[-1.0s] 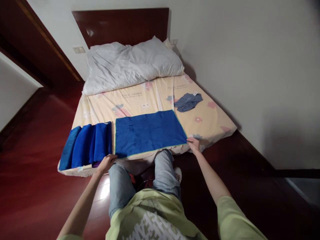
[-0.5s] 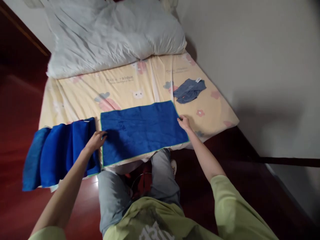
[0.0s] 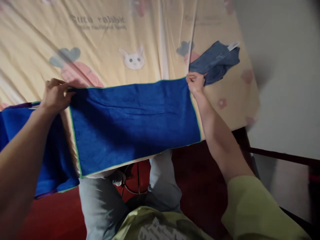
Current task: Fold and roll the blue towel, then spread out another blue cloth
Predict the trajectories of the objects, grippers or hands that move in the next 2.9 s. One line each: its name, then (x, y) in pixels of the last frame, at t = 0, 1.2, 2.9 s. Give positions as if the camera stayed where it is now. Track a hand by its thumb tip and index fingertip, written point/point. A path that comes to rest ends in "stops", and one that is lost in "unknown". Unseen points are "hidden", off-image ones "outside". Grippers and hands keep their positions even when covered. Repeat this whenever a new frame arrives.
blue towel with green trim: (135, 123) (134, 117) (138, 134)
right hand: (184, 75)/(185, 76) (182, 75)/(183, 69) (149, 178)/(147, 168)

